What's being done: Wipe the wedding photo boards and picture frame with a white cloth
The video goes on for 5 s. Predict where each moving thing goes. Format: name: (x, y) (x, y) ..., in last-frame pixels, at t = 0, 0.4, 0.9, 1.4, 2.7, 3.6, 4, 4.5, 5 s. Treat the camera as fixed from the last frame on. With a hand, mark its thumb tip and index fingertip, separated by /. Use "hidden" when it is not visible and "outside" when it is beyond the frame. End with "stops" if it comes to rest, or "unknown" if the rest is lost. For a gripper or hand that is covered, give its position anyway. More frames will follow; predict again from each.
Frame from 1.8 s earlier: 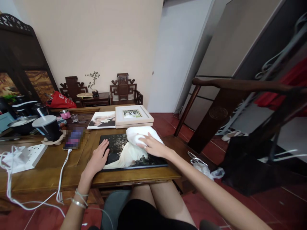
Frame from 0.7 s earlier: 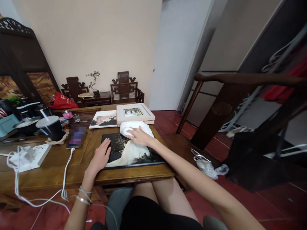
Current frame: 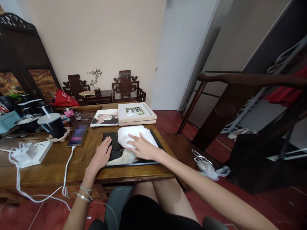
white folded cloth: (136, 139) (135, 142) (131, 139) (134, 150) (129, 132) (149, 135) (152, 141) (152, 139) (153, 144)
right hand: (129, 148)/(125, 147) (128, 153)/(123, 151) (124, 150)/(120, 148) (129, 167)/(123, 165) (122, 133)/(120, 134) (144, 142)/(142, 143) (149, 149)/(146, 147) (148, 148)/(146, 149) (150, 156)/(149, 158)

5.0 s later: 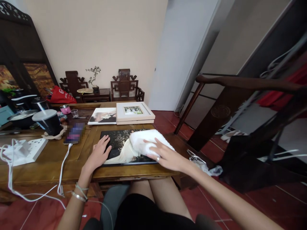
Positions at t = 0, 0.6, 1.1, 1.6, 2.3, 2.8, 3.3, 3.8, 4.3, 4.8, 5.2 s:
white folded cloth: (151, 143) (155, 148) (144, 133) (153, 147) (141, 131) (137, 144) (138, 147) (129, 132) (133, 159) (125, 132) (133, 159)
right hand: (148, 155)/(147, 157) (151, 162)/(150, 164) (139, 141)/(137, 141) (151, 162)/(148, 164) (132, 139)/(131, 138) (134, 156)/(130, 156) (130, 161)/(126, 160) (120, 140)/(118, 137) (128, 176)/(121, 174) (114, 138)/(114, 136) (130, 177)/(122, 176)

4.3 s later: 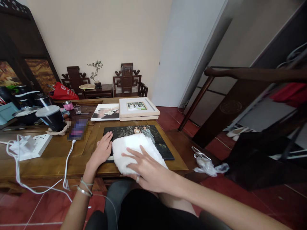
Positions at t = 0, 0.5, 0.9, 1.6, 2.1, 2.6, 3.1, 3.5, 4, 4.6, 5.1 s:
white folded cloth: (137, 155) (128, 128) (138, 155) (129, 150) (131, 126) (131, 124) (153, 140) (148, 129) (156, 144) (148, 126) (156, 155)
left hand: (111, 141)/(114, 134) (111, 141)/(114, 134) (112, 141)/(114, 134) (108, 134)/(110, 127) (114, 141)/(116, 135) stops
right hand: (132, 172)/(125, 170) (117, 135)/(117, 132) (135, 173)/(126, 172) (122, 168)/(118, 167) (122, 126)/(120, 128) (125, 123)/(125, 127) (148, 150)/(147, 153) (146, 134)/(147, 139) (154, 157)/(154, 161) (141, 134)/(139, 133) (155, 174)/(151, 174)

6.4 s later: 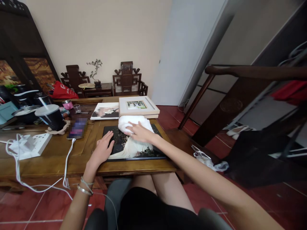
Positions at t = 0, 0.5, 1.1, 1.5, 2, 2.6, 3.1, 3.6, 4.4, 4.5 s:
white folded cloth: (135, 127) (141, 153) (129, 129) (137, 153) (129, 136) (143, 132) (121, 125) (154, 136) (152, 128) (156, 138)
left hand: (113, 141)/(115, 134) (113, 141)/(115, 134) (113, 141)/(115, 133) (113, 141)/(115, 134) (103, 131)/(105, 124) (115, 140)/(116, 134) stops
right hand: (125, 133)/(124, 131) (136, 171)/(129, 169) (119, 139)/(118, 136) (132, 171)/(126, 170) (115, 147)/(113, 143) (132, 135)/(131, 137) (113, 123)/(113, 125) (148, 145)/(146, 147) (145, 135)/(144, 136) (151, 151)/(150, 153)

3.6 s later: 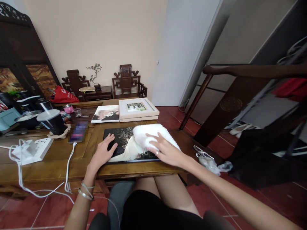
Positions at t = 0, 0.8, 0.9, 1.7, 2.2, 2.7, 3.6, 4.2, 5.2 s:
white folded cloth: (154, 138) (152, 129) (156, 140) (150, 125) (157, 146) (153, 134) (154, 132) (148, 130) (139, 127)
right hand: (148, 147)/(147, 149) (145, 137)/(144, 138) (152, 152)/(151, 155) (144, 132)/(143, 133) (156, 161)/(158, 165) (147, 144)/(144, 145) (147, 139)/(145, 140) (142, 138)/(141, 139) (129, 134)/(129, 133)

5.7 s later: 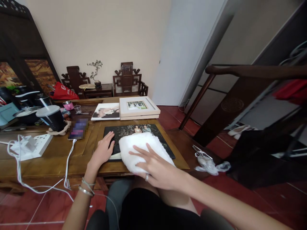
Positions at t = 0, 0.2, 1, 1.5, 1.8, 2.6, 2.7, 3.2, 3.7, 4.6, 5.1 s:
white folded cloth: (144, 153) (135, 134) (142, 142) (129, 141) (137, 144) (131, 125) (140, 123) (158, 150) (149, 123) (146, 123) (160, 154)
left hand: (114, 141)/(116, 134) (114, 141)/(116, 134) (113, 141)/(116, 134) (106, 132)/(108, 126) (116, 139)/(116, 132) (116, 142)/(117, 135) stops
right hand: (140, 172)/(135, 171) (127, 146)/(124, 143) (135, 158)/(130, 158) (117, 158)/(113, 157) (136, 157)/(133, 158) (124, 125)/(123, 129) (134, 123)/(133, 128) (153, 166)/(154, 169) (144, 127)/(146, 131) (143, 129)/(144, 133) (162, 174)/(162, 179)

